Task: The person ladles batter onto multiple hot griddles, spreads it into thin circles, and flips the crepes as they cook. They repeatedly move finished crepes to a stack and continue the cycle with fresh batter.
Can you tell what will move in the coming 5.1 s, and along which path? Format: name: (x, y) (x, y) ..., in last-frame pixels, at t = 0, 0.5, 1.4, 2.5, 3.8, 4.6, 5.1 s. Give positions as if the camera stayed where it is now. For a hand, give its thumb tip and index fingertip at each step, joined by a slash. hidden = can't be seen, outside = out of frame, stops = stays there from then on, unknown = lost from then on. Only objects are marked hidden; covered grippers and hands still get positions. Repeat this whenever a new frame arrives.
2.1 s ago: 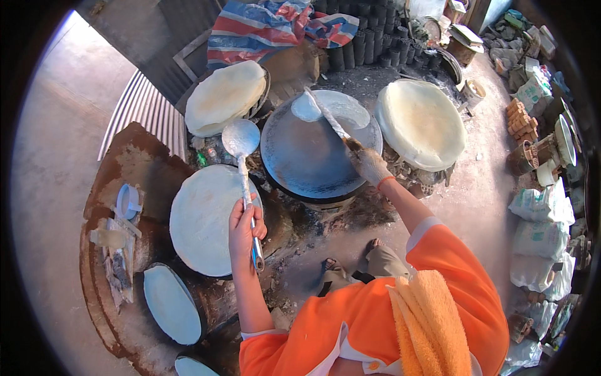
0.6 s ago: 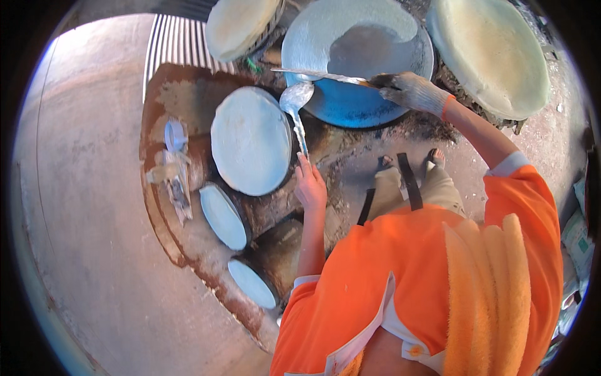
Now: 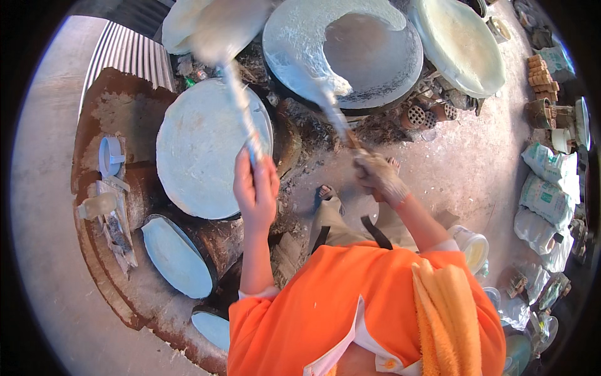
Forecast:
metal ladle: (235, 89) (225, 200) (289, 172) (382, 100) (318, 156) (304, 157) (325, 148)
long wooden-handled spreading blade: (338, 120) (302, 107) (394, 89) (397, 86) (361, 56) (353, 66) (422, 84)
left hand: (262, 162)/(257, 138) (269, 247)/(259, 230) (319, 212)/(311, 198) (402, 148)/(394, 131) (337, 209)/(341, 186) (321, 202)/(322, 183) (333, 188)/(338, 171)
right hand: (359, 160)/(355, 163) (319, 152)/(323, 160) (423, 142)/(423, 158) (433, 107)/(434, 120) (392, 97)/(389, 89) (395, 118)/(385, 90) (433, 129)/(435, 107)

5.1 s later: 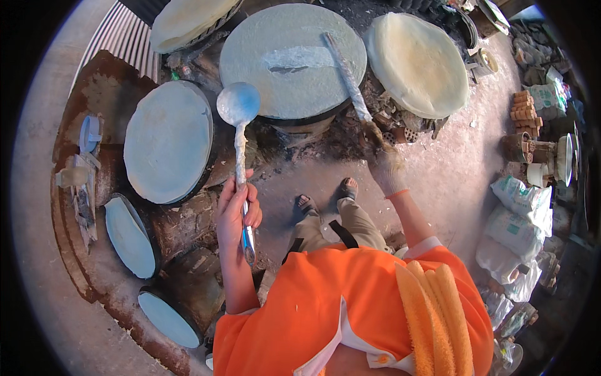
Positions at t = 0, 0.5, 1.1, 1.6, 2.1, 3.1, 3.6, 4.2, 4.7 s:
metal ladle: (240, 150) (238, 148) (240, 106) (245, 126) (211, 102) (163, 303) (172, 338) (153, 319) (141, 292)
long wooden-handled spreading blade: (358, 99) (320, 105) (333, 97) (283, 105) (327, 25) (178, 313) (187, 347) (168, 329) (157, 307)
large round crepe: (130, 237) (130, 237) (130, 237) (130, 237) (130, 237) (130, 237) (143, 229) (108, 234) (169, 149)
left hand: (242, 186)/(250, 172) (244, 185)/(250, 171) (249, 127)/(248, 125) (253, 136)/(260, 140) (213, 133)/(227, 120) (184, 309)/(180, 301) (186, 341)/(184, 337) (168, 325)/(165, 318) (158, 303)/(154, 295)
right hand: (365, 143)/(368, 121) (335, 150)/(334, 147) (349, 153)/(346, 142) (317, 144)/(316, 145) (374, 99)/(369, 76) (163, 243)/(150, 227) (114, 200)/(115, 192) (82, 178)/(82, 165) (193, 114)/(207, 93)

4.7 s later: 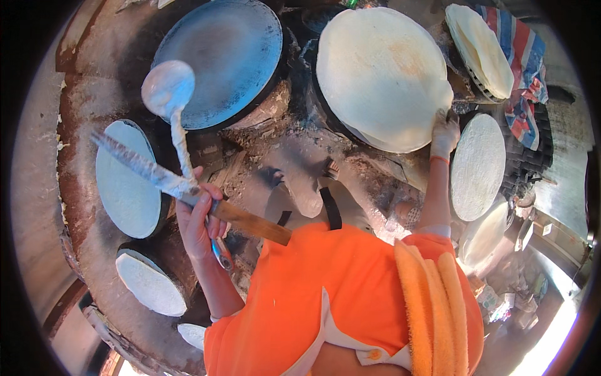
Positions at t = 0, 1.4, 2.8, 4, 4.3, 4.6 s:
metal ladle: (181, 146) (345, 101) (197, 338) (181, 342) (147, 298) (148, 212)
long wooden-handled spreading blade: (191, 194) (320, 141) (213, 345) (196, 346) (167, 310) (173, 246)
large round crepe: (376, 141) (543, 205) hidden hidden hidden hidden
large round crepe: (383, 77) (549, 210) hidden hidden hidden hidden
large round crepe: (150, 284) (150, 284) (150, 284) (102, 272) (155, 102) (488, 31)
left hand: (204, 193)/(198, 168) (334, 153)/(336, 129) (216, 340)/(210, 336) (193, 344)/(190, 339) (168, 307)/(160, 298) (174, 244)/(166, 225)
right hand: (437, 109)/(450, 112) (542, 261)/(541, 255) (143, 269)/(127, 256) (95, 230)/(95, 221) (253, 25)/(255, 20) (542, 62)/(540, 64)

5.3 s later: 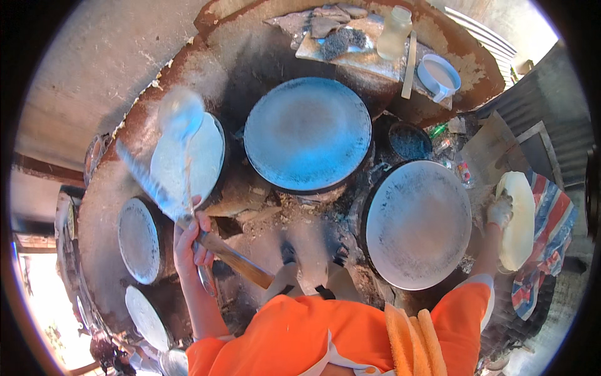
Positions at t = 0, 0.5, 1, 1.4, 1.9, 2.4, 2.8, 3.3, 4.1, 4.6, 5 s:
metal ladle: (186, 169) (177, 186) (144, 215) (120, 261) (137, 267) (139, 233) (147, 207) (152, 193) (122, 292) (142, 318) (127, 292)
long wooden-handled spreading blade: (188, 222) (177, 216) (153, 239) (133, 281) (147, 290) (144, 256) (149, 231) (155, 219) (132, 306) (150, 330) (135, 307)
dark gray wiping cloth: (324, 25) (324, 25) (347, 26) (210, 114) (161, 233) (280, 9) outside outside (156, 223) (138, 199) (165, 270)
left hand: (192, 222)/(196, 198) (180, 218)/(184, 206) (152, 236)/(154, 227) (132, 279)/(130, 269) (148, 291)/(149, 281) (145, 257)/(146, 249) (152, 230)/(155, 222) (154, 218)/(159, 211) (131, 305)/(131, 298) (150, 327)/(151, 322) (138, 305)/(137, 298)
right hand: (495, 197)/(506, 191) (361, 62)/(375, 53) (359, 16)/(371, 21) (244, 98)/(239, 107) (184, 230)/(180, 210) outside outside outside (161, 239)/(160, 229) (144, 215)/(146, 209) (181, 277)/(182, 274)

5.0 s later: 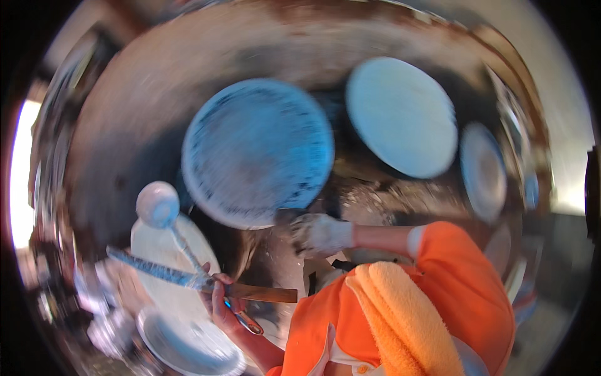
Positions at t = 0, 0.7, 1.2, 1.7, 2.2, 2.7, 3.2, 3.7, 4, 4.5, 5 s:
metal ladle: (184, 246) (407, 154) (462, 154) (486, 186) (489, 160) (444, 139) (336, 240) (214, 358) (195, 360) (201, 363) (201, 367)
long wooden-handled spreading blade: (202, 283) (405, 198) (451, 174) (478, 204) (475, 180) (439, 170) (345, 273) (232, 370) (221, 372) (217, 374) (208, 360)
dark gray wiping cloth: (293, 228) (473, 129) (449, 273) (501, 255) (456, 269) hidden hidden hidden hidden hidden hidden
left hand: (216, 281)/(206, 263) (415, 206)/(399, 184) (454, 177)/(452, 168) (478, 211)/(474, 200) (479, 193)/(474, 176) (457, 184)/(440, 168) (366, 276)/(356, 261) (241, 367)/(229, 358) (222, 372)/(213, 362) (219, 372)/(214, 365) (210, 371)/(211, 366)
right hand: (304, 242)/(301, 237) (469, 132)/(469, 133) (467, 273)/(464, 266) (496, 254)/(494, 256) (465, 274)/(464, 269) (511, 144)/(512, 142) (401, 212)/(387, 203) (321, 153)/(327, 149) (255, 254)/(258, 250) (202, 301)/(209, 300) (225, 365)/(216, 362)

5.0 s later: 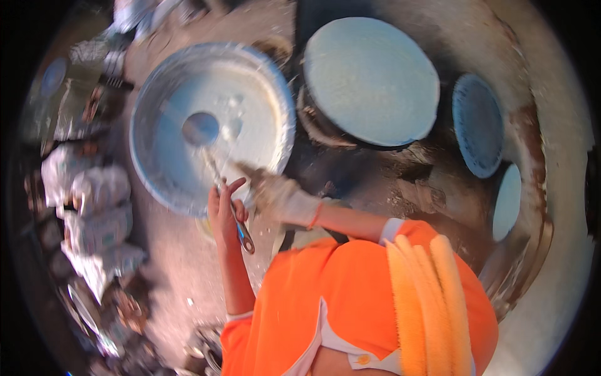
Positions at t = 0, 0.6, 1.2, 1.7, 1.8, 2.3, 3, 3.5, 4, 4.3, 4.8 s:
metal ladle: (214, 169) (241, 183) (106, 178) (81, 135) (152, 168) (146, 174) (152, 148) (157, 155) (465, 121) (508, 150) (490, 130)
long wooden-handled spreading blade: (246, 172) (285, 175) (238, 87) (184, 30) (220, 89) (213, 154) (233, 96) (247, 135) (442, 162) (483, 160) (481, 155)
left hand: (225, 188)/(227, 183) (251, 188)/(249, 189) (103, 198)/(123, 183) (106, 155)/(112, 152) (149, 169)/(158, 170) (141, 191)/(151, 184) (143, 160)/(158, 155) (157, 173)/(171, 169) (440, 139)/(445, 142) (504, 148)/(498, 156) (470, 131)/(484, 126)
right hand: (263, 200)/(253, 185) (300, 194)/(300, 197) (286, 118)/(244, 94) (259, 88)/(242, 54) (272, 116)/(256, 93) (250, 168)/(225, 152) (286, 143)/(277, 118) (299, 170)/(298, 148) (431, 204)/(430, 192) (459, 193)/(461, 183) (463, 174)/(467, 169)

